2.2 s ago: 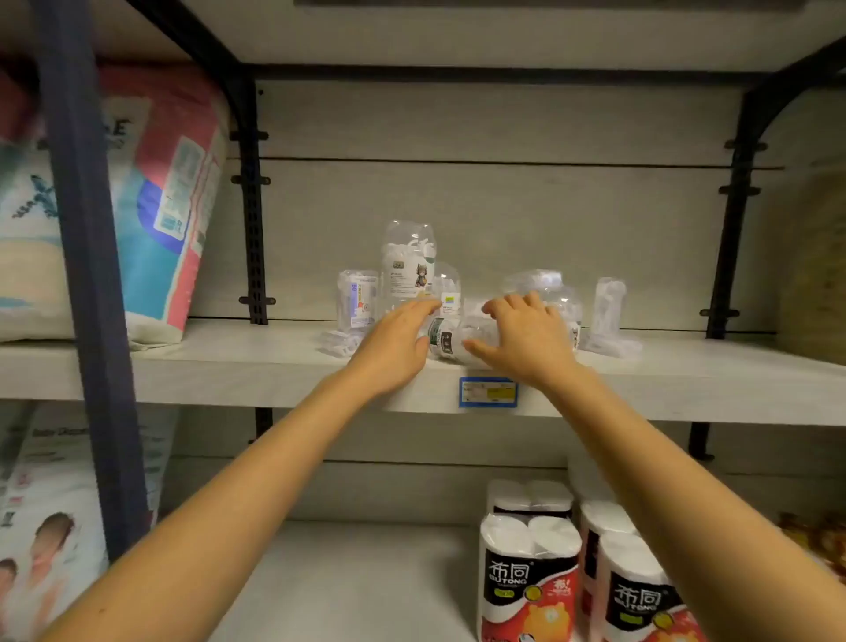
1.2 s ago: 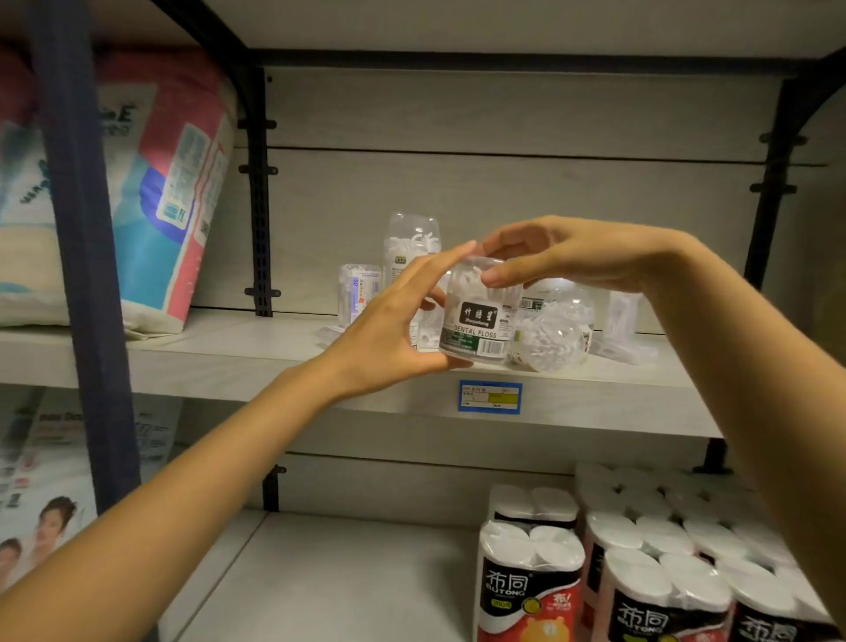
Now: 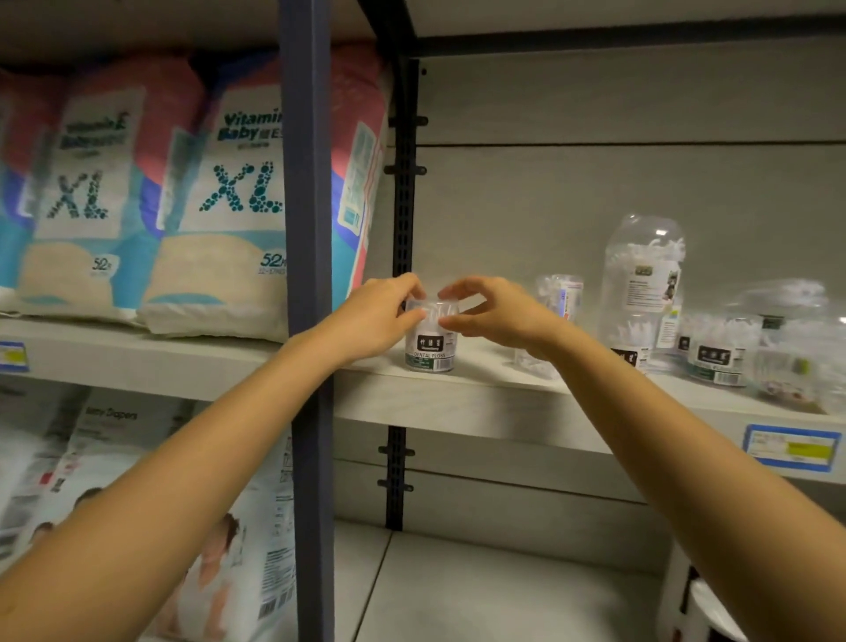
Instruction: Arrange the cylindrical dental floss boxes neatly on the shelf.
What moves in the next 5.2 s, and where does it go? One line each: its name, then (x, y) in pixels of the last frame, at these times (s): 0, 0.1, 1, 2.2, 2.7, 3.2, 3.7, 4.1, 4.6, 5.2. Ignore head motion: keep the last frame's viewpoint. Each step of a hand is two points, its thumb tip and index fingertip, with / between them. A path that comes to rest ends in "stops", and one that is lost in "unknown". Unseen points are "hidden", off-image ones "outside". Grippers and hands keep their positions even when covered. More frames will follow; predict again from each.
round floss tub with black label: (431, 336) (426, 334) (417, 327) stops
domed floss jar with bear label: (644, 265) (644, 265) (651, 261) outside outside outside outside stops
left hand: (427, 310)/(427, 297) (422, 306)/(420, 300) (665, 269)/(619, 233) outside outside outside outside outside outside outside
right hand: (438, 316)/(437, 290) (432, 314)/(433, 289) (715, 255)/(706, 219) outside outside outside outside outside outside outside

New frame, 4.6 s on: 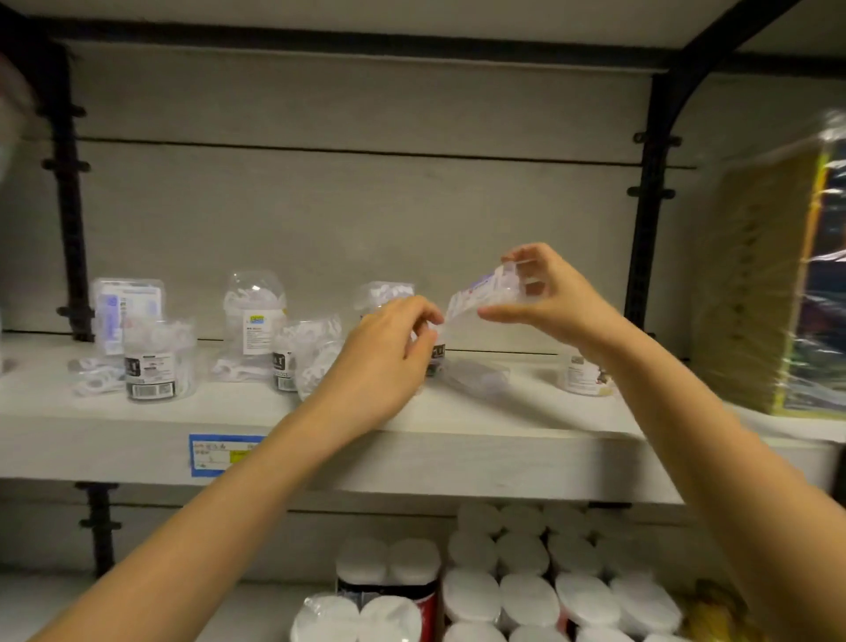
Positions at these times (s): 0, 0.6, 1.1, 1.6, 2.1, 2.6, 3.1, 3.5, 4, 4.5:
rectangular clear floss box: (481, 294) (533, 326) (530, 395) (523, 400) (523, 396) (527, 407) stops
rectangular clear floss box: (473, 377) (473, 377) hidden hidden hidden (490, 372) (500, 325) (521, 338) (520, 361) (522, 380)
left hand: (435, 323)/(446, 319) (509, 322)/(508, 310) (517, 401)/(485, 407) (482, 372)/(485, 363) (536, 415)/(509, 365) (512, 397)/(502, 360) (467, 357)/(473, 303) (515, 373)/(501, 295) (531, 379)/(495, 342) (515, 383)/(477, 332)
right hand: (476, 311)/(500, 261) (553, 375)/(562, 290) (551, 412)/(539, 379) (567, 388)/(555, 398) (556, 417)/(520, 373) (470, 357)/(496, 369) (509, 302)/(507, 325) (565, 291)/(520, 330) (563, 364)/(535, 348) (556, 349)/(526, 340)

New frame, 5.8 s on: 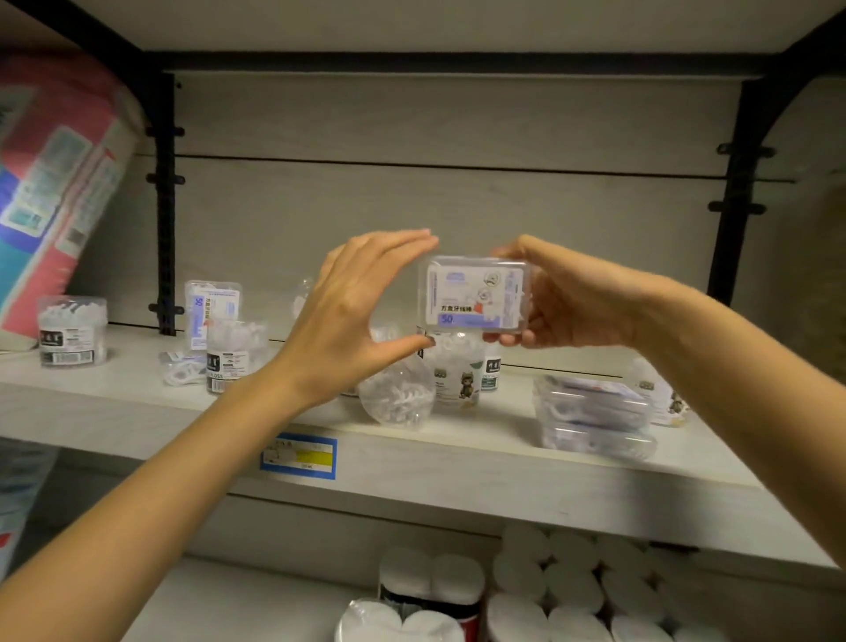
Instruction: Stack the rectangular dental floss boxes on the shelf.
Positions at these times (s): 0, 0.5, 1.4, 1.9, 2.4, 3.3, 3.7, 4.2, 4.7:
domed floss jar with bear label: (658, 390) (658, 390) (658, 390) (658, 390) (658, 390) (658, 390) (658, 390) (681, 383) (671, 386)
rectangular clear floss box: (475, 295) (549, 304) (578, 369) stops
domed floss jar with cartoon cat label: (397, 390) (397, 390) (397, 390) (391, 387) (394, 312) (820, 408) (843, 386) (801, 403) (739, 390)
left hand: (439, 335)/(431, 236) (521, 350)/(506, 261) (480, 307)/(476, 295) (352, 379)/(381, 342) (375, 384)/(378, 277) (803, 358)/(747, 330) (837, 338)/(775, 321) (671, 350)/(678, 336) (658, 341)/(672, 334)
right hand: (487, 260)/(467, 317) (595, 344)/(570, 260) (647, 312)/(635, 290) (363, 409)/(411, 344) (408, 269)/(409, 296) (815, 386)/(731, 302) (816, 376)/(791, 305) (800, 394)/(790, 377) (745, 380)/(729, 352)

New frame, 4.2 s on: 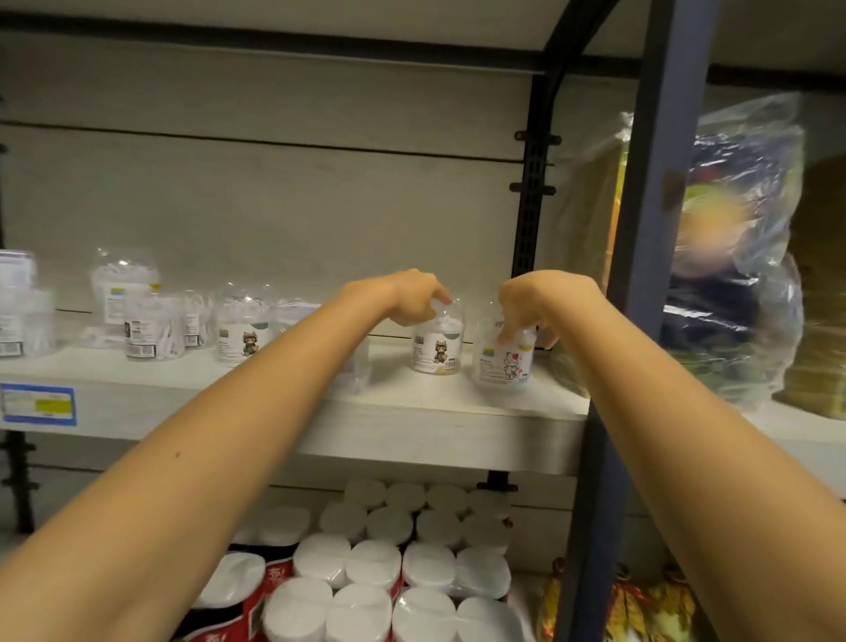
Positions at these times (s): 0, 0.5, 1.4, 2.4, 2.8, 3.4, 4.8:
domed floss jar with bear label: (438, 336) (426, 339) (427, 317) stops
domed floss jar with cartoon cat label: (504, 347) (483, 341) (474, 328) stops
domed floss jar with bear label: (245, 324) (245, 324) (245, 324) (166, 290) (97, 274) (355, 232) (403, 347)
left hand: (431, 309)/(450, 298) (415, 301)/(439, 296) (54, 312)/(62, 316) (91, 289)/(141, 252) (85, 289)/(143, 267) (353, 248)/(349, 185) (168, 298)/(174, 305)
right hand: (507, 340)/(516, 328) (491, 333)/(494, 311) (237, 359)/(232, 350) (121, 255)/(218, 246) (34, 226)/(166, 222) (336, 198)/(396, 166) (348, 305)/(347, 307)

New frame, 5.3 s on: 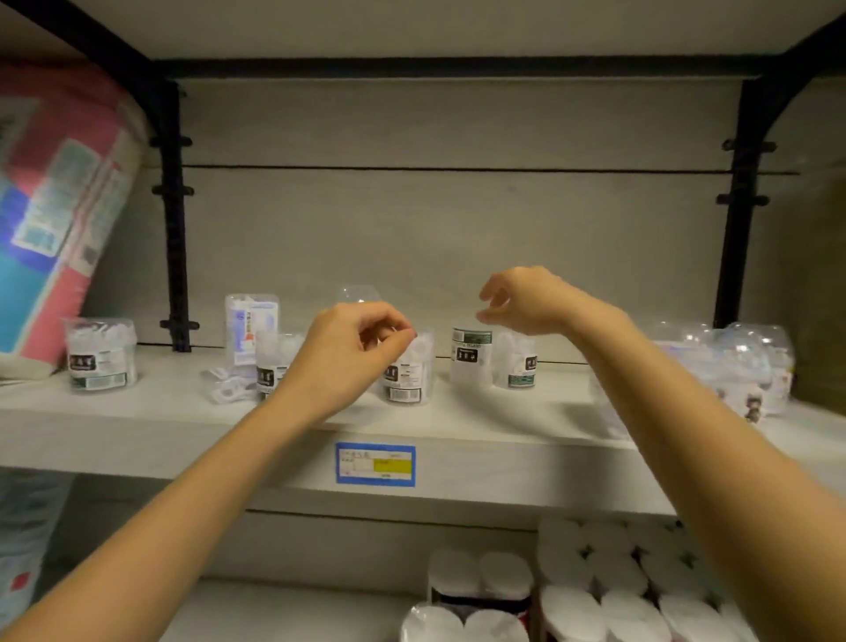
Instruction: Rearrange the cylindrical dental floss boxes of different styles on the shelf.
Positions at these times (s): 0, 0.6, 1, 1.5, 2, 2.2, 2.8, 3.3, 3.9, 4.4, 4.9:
round floss tub with black label: (472, 355) (476, 341) (460, 305) (425, 326) (378, 343) (373, 348) (396, 354) (203, 407) outside outside (38, 361)
round floss tub with black label: (517, 360) (517, 360) (517, 360) (517, 360) (518, 363) (506, 365) (490, 347) (380, 396) (118, 347) (184, 364) (178, 361)
left hand: (413, 327)/(417, 333) (402, 335)/(409, 340) (438, 300)/(441, 301) (426, 294)/(437, 287) (379, 313)/(389, 302) (375, 318)/(382, 308) (388, 326)/(409, 307) (197, 379)/(224, 322) outside outside (43, 334)/(64, 296)
right hand: (477, 311)/(480, 297) (454, 330)/(471, 300) (471, 309)/(494, 276) (501, 276)/(498, 264) (505, 347)/(514, 350) (491, 360)/(506, 352) (468, 321)/(478, 319) (331, 367)/(356, 311) outside/(107, 286) (96, 345)/(170, 315) (109, 345)/(153, 316)

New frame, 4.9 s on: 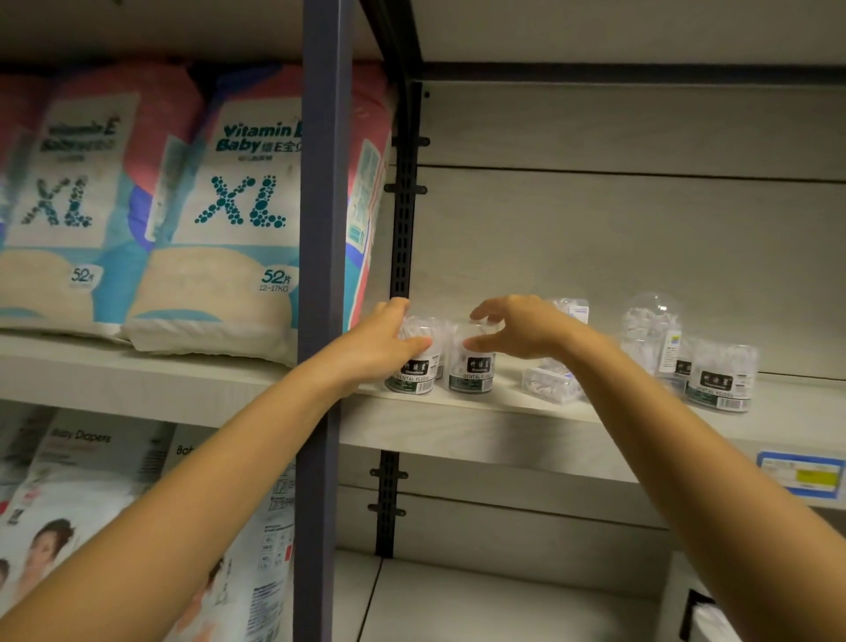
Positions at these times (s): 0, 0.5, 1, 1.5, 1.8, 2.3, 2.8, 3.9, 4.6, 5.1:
round floss tub with black label: (471, 357) (467, 351) (449, 343) (449, 343) (449, 343) (449, 343) (449, 343) hidden hidden hidden
round floss tub with black label: (624, 372) (624, 372) (624, 372) (622, 376) (639, 374) (643, 362) (682, 372) (407, 346) (416, 355) (425, 351)
round floss tub with black label: (720, 376) (720, 376) (720, 376) (720, 376) (720, 376) (721, 376) (793, 364) (468, 360) (463, 358) hidden
left hand: (432, 330)/(414, 293) (418, 335)/(416, 303) (567, 329)/(580, 313) (613, 342)/(609, 320) (669, 338)/(640, 336) (658, 325)/(635, 329) (703, 334)/(672, 329) (426, 305)/(409, 271) (421, 326)/(413, 301) (544, 299)/(539, 274)
right hand: (461, 341)/(469, 314) (469, 334)/(468, 310) (643, 288)/(634, 280) (626, 352)/(631, 331) (657, 348)/(633, 321) (706, 352)/(729, 334) (809, 349)/(757, 323) (452, 343)/(472, 309) (456, 349)/(469, 310) (611, 309)/(601, 289)

